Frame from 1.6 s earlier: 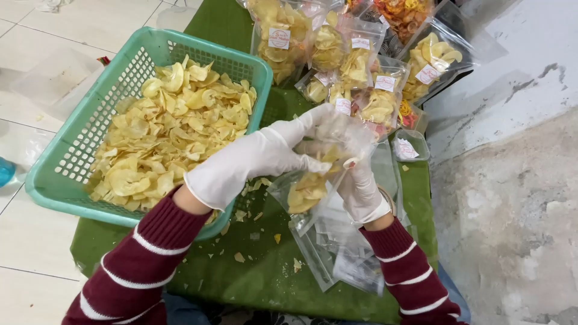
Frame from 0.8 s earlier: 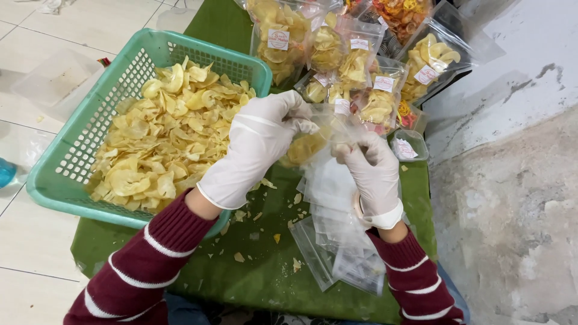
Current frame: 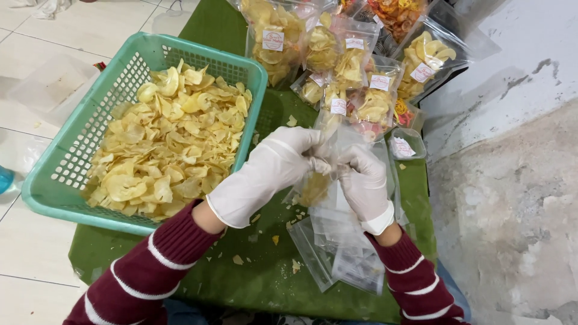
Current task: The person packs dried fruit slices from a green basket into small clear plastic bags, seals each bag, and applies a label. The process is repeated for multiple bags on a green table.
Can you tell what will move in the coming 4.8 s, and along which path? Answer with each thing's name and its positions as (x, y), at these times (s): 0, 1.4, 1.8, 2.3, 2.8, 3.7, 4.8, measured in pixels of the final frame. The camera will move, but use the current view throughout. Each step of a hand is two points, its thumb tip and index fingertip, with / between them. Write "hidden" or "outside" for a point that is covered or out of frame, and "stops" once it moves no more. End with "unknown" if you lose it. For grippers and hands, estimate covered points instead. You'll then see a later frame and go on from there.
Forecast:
clear zip bag with dried slices: (323, 170) (381, 121) (374, 120) (367, 123) (366, 128) (368, 134) (352, 157)
left hand: (323, 164)/(326, 159) (304, 140)/(317, 150) (310, 146)/(316, 152) (301, 145)/(305, 150) (304, 157)/(306, 162) (282, 140)/(312, 168) (307, 163)/(306, 166)
right hand: (336, 158)/(334, 171) (418, 117)/(421, 126) (413, 122)/(413, 129) (405, 128)/(399, 132) (400, 124)/(395, 131) (406, 123)/(404, 131) (381, 132)/(384, 137)

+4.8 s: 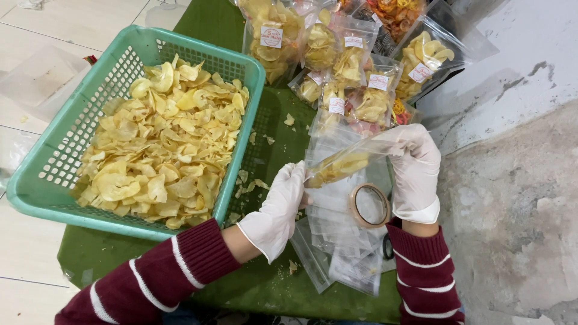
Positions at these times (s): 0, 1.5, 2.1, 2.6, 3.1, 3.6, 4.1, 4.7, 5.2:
clear zip bag with dried slices: (350, 158) (337, 150) (335, 163) (326, 164) (311, 171) stops
handful of dried yellow slices: hidden hidden hidden hidden hidden hidden (226, 127) (249, 91) (331, 109)
left hand: (304, 164)/(303, 167) (336, 167)/(313, 116) (347, 179)/(333, 126) (338, 175)/(305, 109) (221, 139)/(229, 97) (221, 151)/(234, 117) (227, 149)/(237, 120) (258, 107)/(261, 83) (348, 122)/(340, 97)
right hand: (380, 134)/(382, 139) (367, 145)/(364, 147) (344, 174)/(344, 178) (346, 164)/(353, 168) (307, 169)/(323, 169) (302, 174)/(316, 172) (305, 173)/(317, 173) (297, 173)/(313, 173) (310, 177)/(323, 179)

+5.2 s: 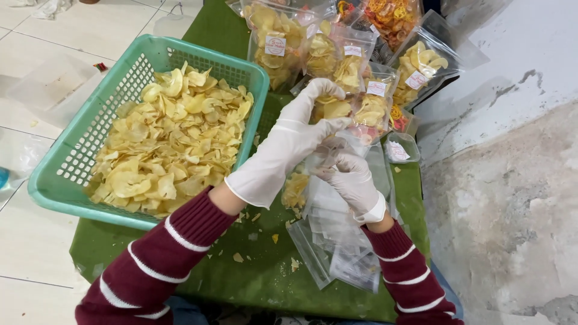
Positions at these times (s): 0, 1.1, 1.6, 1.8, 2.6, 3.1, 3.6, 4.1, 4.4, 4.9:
handful of dried yellow slices: (331, 108) (333, 135) (327, 139) (327, 143) (322, 151) (318, 158) (313, 163) hidden hidden hidden
left hand: (347, 120)/(340, 97) (347, 133)/(335, 108) (340, 144)/(341, 125) (335, 144)/(338, 129) (309, 153)/(314, 143) (306, 147)/(312, 147) (311, 149)/(316, 144) (315, 152)/(328, 142) (317, 158)/(323, 149) (316, 160)/(313, 154)
right hand: (311, 173)/(324, 175) (307, 170)/(317, 166) (305, 174)/(317, 170) (305, 176)/(315, 169) (300, 173)/(310, 167) (303, 175)/(312, 171) (305, 175)/(315, 170) (310, 178)/(319, 173) (303, 175)/(311, 165) (306, 177)/(313, 170)

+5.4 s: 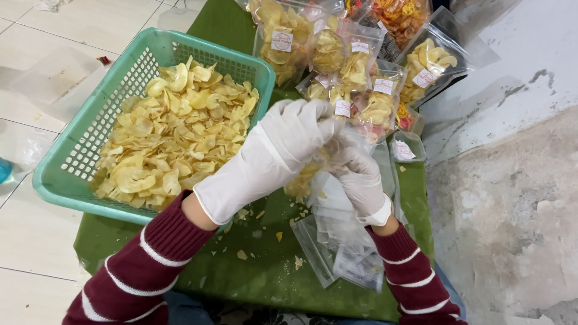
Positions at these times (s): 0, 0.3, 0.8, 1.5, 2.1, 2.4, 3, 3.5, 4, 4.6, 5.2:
clear zip bag with dried slices: (318, 164) (320, 167) (326, 150) (344, 148) (336, 150) (326, 169) (304, 164) (303, 162) (304, 161) (300, 162) (310, 169)
handful of dried yellow slices: hidden hidden hidden hidden hidden hidden hidden hidden (224, 167) (283, 118) hidden
left hand: (323, 137)/(327, 128) (331, 139)/(330, 125) (312, 153)/(319, 125) (327, 150)/(343, 130) (329, 143)/(340, 137) (322, 140)/(333, 117) (305, 122)/(301, 73) (227, 190)/(230, 154) (231, 184)/(230, 153) (275, 94)/(295, 97) (313, 122)/(316, 135)
right hand: (317, 159)/(326, 158) (319, 158)/(330, 158) (318, 204)/(323, 189) (376, 140)/(382, 136) (359, 147)/(374, 123) (341, 166)/(336, 172) (334, 173)/(328, 172) (337, 158)/(333, 166) (334, 158)/(333, 168) (332, 169)/(329, 174) (329, 160)/(326, 164)

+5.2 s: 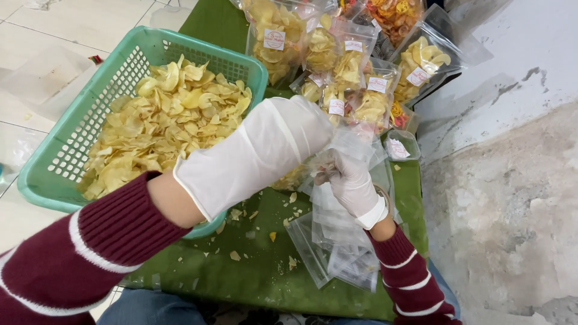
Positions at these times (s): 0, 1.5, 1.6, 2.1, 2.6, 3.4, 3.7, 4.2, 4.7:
clear zip bag with dried slices: (303, 170) (296, 160) (296, 161) (303, 176) (299, 178) (296, 172) (299, 168) (298, 169) (290, 163)
left hand: (304, 122)/(307, 135) (250, 150)/(252, 159) (251, 154)/(253, 163) (290, 141)/(292, 151) (329, 118)/(331, 129) (326, 134)/(320, 136) (325, 125)/(336, 126) (323, 157)/(330, 140) (283, 153)/(288, 147)
right hand: (321, 160)/(319, 165) (326, 155)/(318, 165) (325, 156)/(320, 164) (322, 159)/(320, 162) (321, 157)/(319, 166) (320, 158)/(317, 163) (321, 158)/(317, 168) (324, 157)/(318, 161) (310, 161)/(310, 157)

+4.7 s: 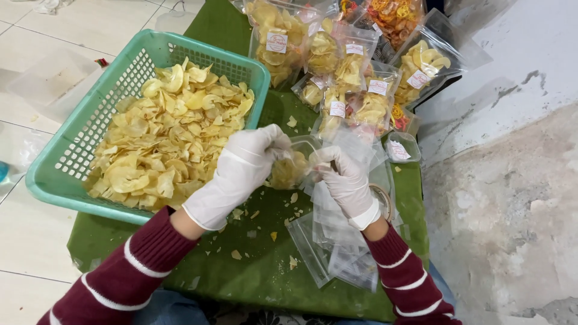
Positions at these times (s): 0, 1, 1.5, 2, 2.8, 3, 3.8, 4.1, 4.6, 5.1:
left hand: (286, 152)/(290, 146) (284, 131)/(275, 108) (287, 134)/(284, 114) (284, 138)/(285, 118) (307, 101)/(310, 91) (305, 112)/(305, 105) (288, 150)/(291, 147) (292, 154)/(296, 152) (290, 151)/(292, 148) (291, 159)/(291, 150)
right hand: (312, 161)/(312, 157) (322, 156)/(322, 159) (320, 154)/(318, 160) (324, 151)/(316, 159) (329, 154)/(323, 161) (338, 151)/(330, 151) (322, 152)/(319, 154) (320, 153)/(319, 160) (313, 156)/(317, 152) (323, 155)/(322, 159)

